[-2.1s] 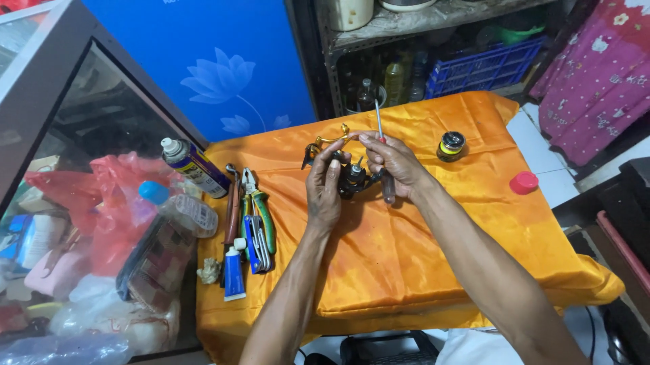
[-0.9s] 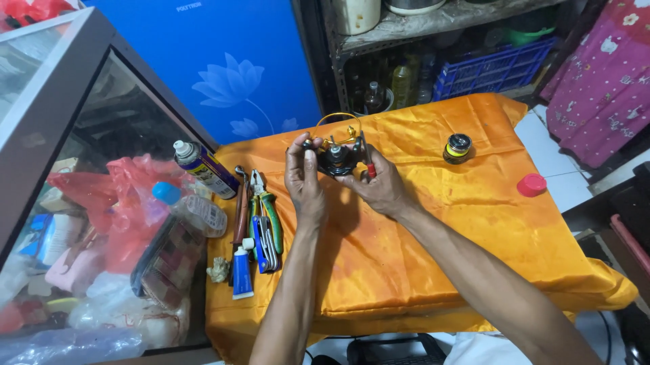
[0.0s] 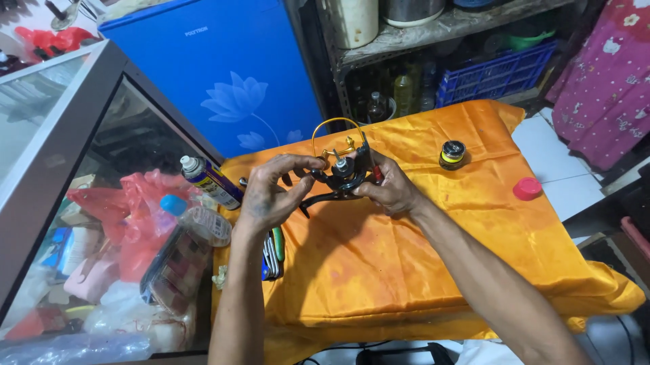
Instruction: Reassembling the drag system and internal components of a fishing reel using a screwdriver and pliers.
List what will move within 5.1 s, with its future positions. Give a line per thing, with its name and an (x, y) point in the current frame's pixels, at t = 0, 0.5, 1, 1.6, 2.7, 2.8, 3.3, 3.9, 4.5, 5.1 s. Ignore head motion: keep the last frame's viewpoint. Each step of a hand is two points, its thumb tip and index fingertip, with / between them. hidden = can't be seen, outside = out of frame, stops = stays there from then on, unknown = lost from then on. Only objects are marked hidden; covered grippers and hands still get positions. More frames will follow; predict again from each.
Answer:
black fishing reel with gold bail wire: (343, 174) (343, 180) (342, 180) (343, 180) (346, 172) (346, 171) (343, 176) (343, 182) (335, 183) (331, 184)
red-handled screwdriver: (377, 173) (374, 173) (370, 175) (370, 175) (377, 171) (377, 172) (374, 172) (368, 186) (363, 187) (365, 193)
left hand: (311, 176)/(323, 161) (320, 177)/(317, 166) (317, 178)/(314, 166) (320, 188)/(316, 169) (329, 186)/(323, 173) (330, 183)/(323, 172) (309, 174)/(316, 161) (319, 173)/(317, 158) (320, 168)/(316, 153) (337, 176)/(318, 155)
right hand: (348, 189)/(349, 162) (353, 189)/(346, 164) (354, 192)/(344, 166) (351, 192)/(345, 167) (350, 180)/(348, 150) (352, 180)/(350, 150) (355, 185)/(352, 171) (357, 185)/(348, 179) (353, 186)/(342, 179) (352, 192)/(345, 188)

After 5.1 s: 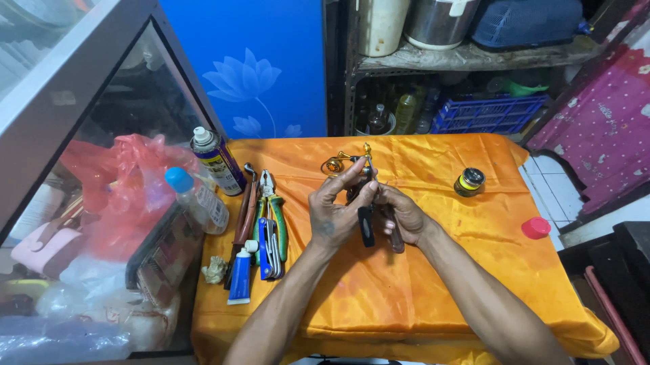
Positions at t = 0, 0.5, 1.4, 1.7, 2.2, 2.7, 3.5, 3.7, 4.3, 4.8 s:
red-handled screwdriver: (386, 206) (405, 190) (431, 171) (411, 178) (393, 176) (400, 184) stops
left hand: (379, 185)/(365, 159) (371, 186)/(363, 164) (363, 190)/(357, 163) (362, 187)/(353, 161) (371, 190)/(365, 164) (359, 180)/(363, 166) (363, 181)/(364, 163) (362, 180)/(365, 164) (364, 182)/(366, 165) (369, 189)/(364, 166)
right hand: (373, 202)/(366, 197) (382, 182)/(377, 169) (403, 162)/(403, 153) (403, 181)/(399, 180) (390, 182)/(393, 187) (374, 179)/(372, 173) (368, 180)/(369, 174) (371, 180)/(371, 175) stops

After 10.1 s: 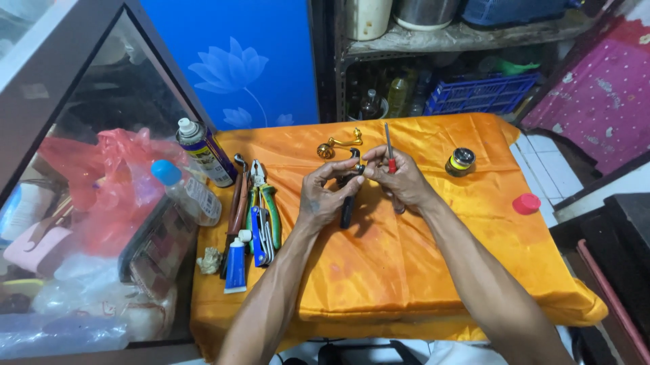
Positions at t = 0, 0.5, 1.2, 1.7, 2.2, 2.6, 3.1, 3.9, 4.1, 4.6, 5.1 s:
red-handled screwdriver: (392, 166) (396, 163) (416, 182) (415, 181) (414, 183) (415, 183) (414, 190) stops
right hand: (362, 174)/(366, 159) (414, 181)/(398, 161) (425, 192)/(419, 178) (423, 191)/(419, 178) (424, 193)/(419, 178) (423, 192)/(433, 190) (421, 193)/(428, 189) (420, 209)/(430, 188) (428, 191)/(428, 198) (422, 208)/(430, 190) (428, 193)/(427, 205)

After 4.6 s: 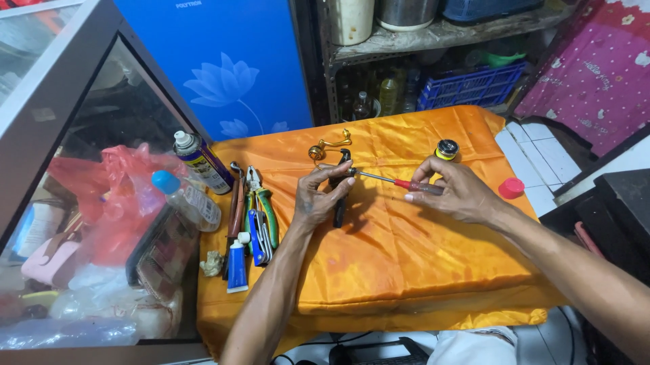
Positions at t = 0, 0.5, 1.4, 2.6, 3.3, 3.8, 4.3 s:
right hand: (407, 198)/(413, 180) (412, 184)/(413, 195) (408, 201)/(415, 184) (406, 206)/(409, 185) (412, 193)/(410, 177) (411, 200)/(403, 184) (406, 205)/(412, 189)

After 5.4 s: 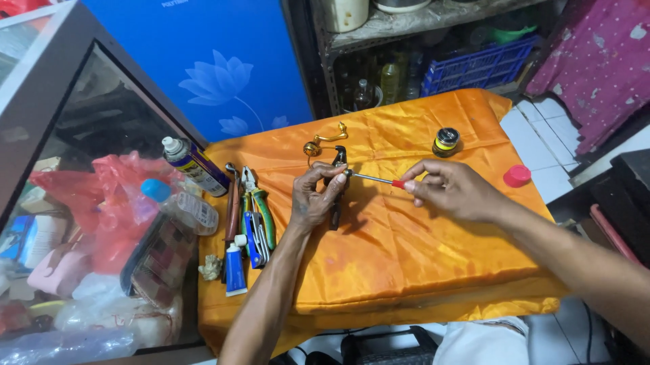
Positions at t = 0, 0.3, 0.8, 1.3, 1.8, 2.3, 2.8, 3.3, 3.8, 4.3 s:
red-handled screwdriver: (398, 184) (400, 185) (398, 185) (394, 184) (391, 185) (390, 181) (391, 183) (392, 189) (386, 178) (362, 167)
right hand: (408, 186)/(402, 180) (409, 201)/(407, 181) (407, 187)/(398, 181) (401, 193)/(392, 181) (400, 195)/(402, 189) (399, 187)/(386, 178) (393, 189)/(397, 184) (395, 194)/(404, 202) (378, 200)/(380, 181) (348, 187)/(351, 173)

